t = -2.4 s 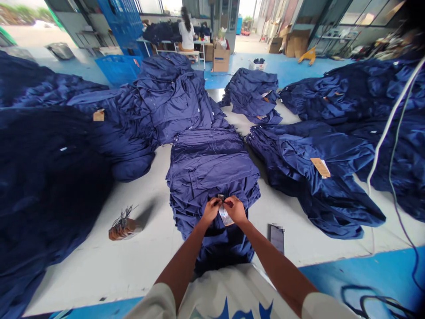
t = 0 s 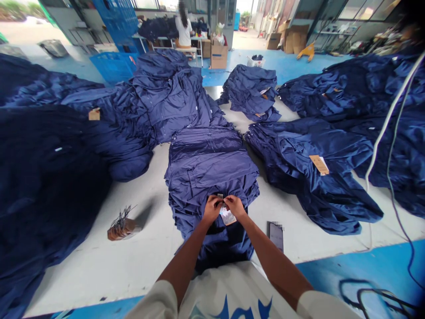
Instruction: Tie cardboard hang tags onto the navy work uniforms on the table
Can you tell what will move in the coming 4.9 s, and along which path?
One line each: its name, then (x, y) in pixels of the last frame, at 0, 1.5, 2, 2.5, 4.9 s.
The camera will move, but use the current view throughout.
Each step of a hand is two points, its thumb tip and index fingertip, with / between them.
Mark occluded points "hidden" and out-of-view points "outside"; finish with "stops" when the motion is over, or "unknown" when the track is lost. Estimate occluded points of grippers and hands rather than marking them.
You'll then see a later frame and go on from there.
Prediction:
cardboard hang tag: (228, 215) (227, 215) (226, 216) (224, 216) (214, 226)
left hand: (222, 203)/(223, 202) (222, 202)/(223, 203) (222, 203)/(221, 205) (224, 204)/(219, 207) (190, 191)/(186, 194)
right hand: (223, 197)/(225, 202) (228, 201)/(225, 203) (228, 202)/(226, 204) (230, 203)/(227, 205) (233, 209)/(233, 213)

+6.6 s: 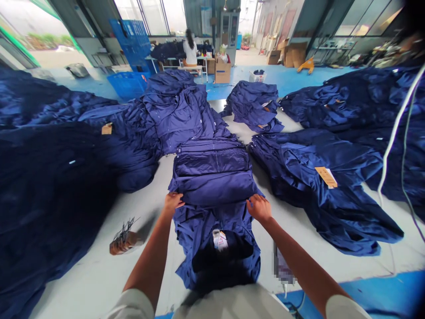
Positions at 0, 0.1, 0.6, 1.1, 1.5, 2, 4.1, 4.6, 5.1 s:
navy work uniform jacket: (215, 202) (214, 202) (213, 201) (211, 189) (210, 185) (211, 176) (212, 203) (211, 205) (210, 211)
left hand: (181, 189)/(180, 190) (183, 195)/(181, 196) (176, 186)/(171, 184) (175, 161)/(173, 163) (176, 156)/(173, 156) (167, 147)/(164, 150) (173, 198)/(170, 200) (177, 199)/(177, 200) (175, 211)/(172, 213)
right hand: (248, 200)/(250, 200) (246, 197)/(247, 192) (250, 181)/(250, 184) (248, 154)/(248, 157) (242, 150)/(243, 152) (253, 147)/(258, 148) (255, 198)/(256, 198) unknown

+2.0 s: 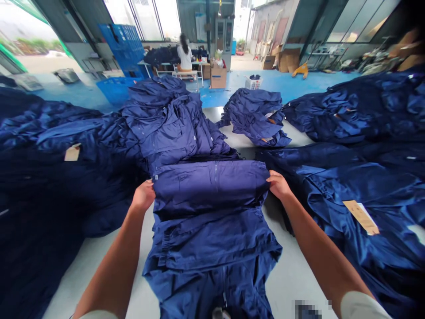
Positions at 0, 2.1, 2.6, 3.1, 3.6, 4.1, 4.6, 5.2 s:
navy work uniform jacket: (212, 226) (214, 262) (214, 273) (213, 278) (224, 289) outside outside (404, 192)
left hand: (151, 183)/(147, 187) (158, 264)/(154, 260) (162, 275)/(163, 269) (158, 293)/(155, 293) (172, 289)/(169, 289) outside/(172, 303) (253, 292)/(241, 270) (396, 167)/(386, 166)
right hand: (267, 178)/(274, 180) (272, 248)/(273, 247) unknown

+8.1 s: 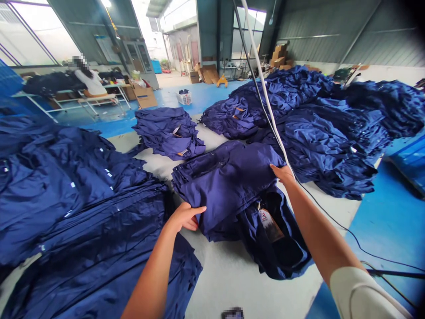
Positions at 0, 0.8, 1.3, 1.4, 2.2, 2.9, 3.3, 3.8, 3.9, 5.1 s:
navy work uniform jacket: (232, 188) (232, 188) (229, 195) (228, 195) (226, 194) (225, 201) (225, 198) (247, 199) stops
left hand: (208, 210)/(200, 213) (183, 168)/(185, 162) (206, 175)/(204, 173) (208, 180)/(205, 177) (210, 196)/(207, 190) (198, 182)/(192, 180) (192, 178)/(189, 180) (195, 262)/(191, 245) (188, 285)/(186, 268) outside
right hand: (271, 165)/(277, 165) (265, 140)/(263, 144) (244, 158)/(244, 152) (245, 160)/(246, 154) (235, 164)/(238, 162) (226, 166)/(230, 162) (225, 160)/(228, 156) (208, 218)/(208, 202) (209, 226)/(208, 209) outside

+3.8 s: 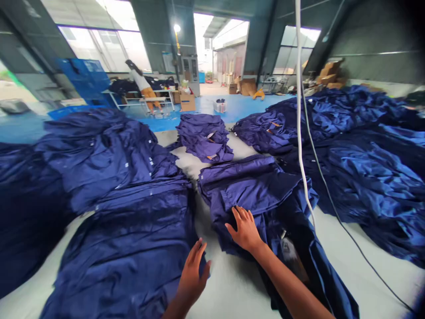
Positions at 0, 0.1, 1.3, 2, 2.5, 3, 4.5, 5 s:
left hand: (209, 262)/(208, 244) (199, 281)/(200, 264) outside outside outside outside outside outside
right hand: (229, 223)/(231, 208) (229, 232)/(231, 214) outside outside outside outside outside outside

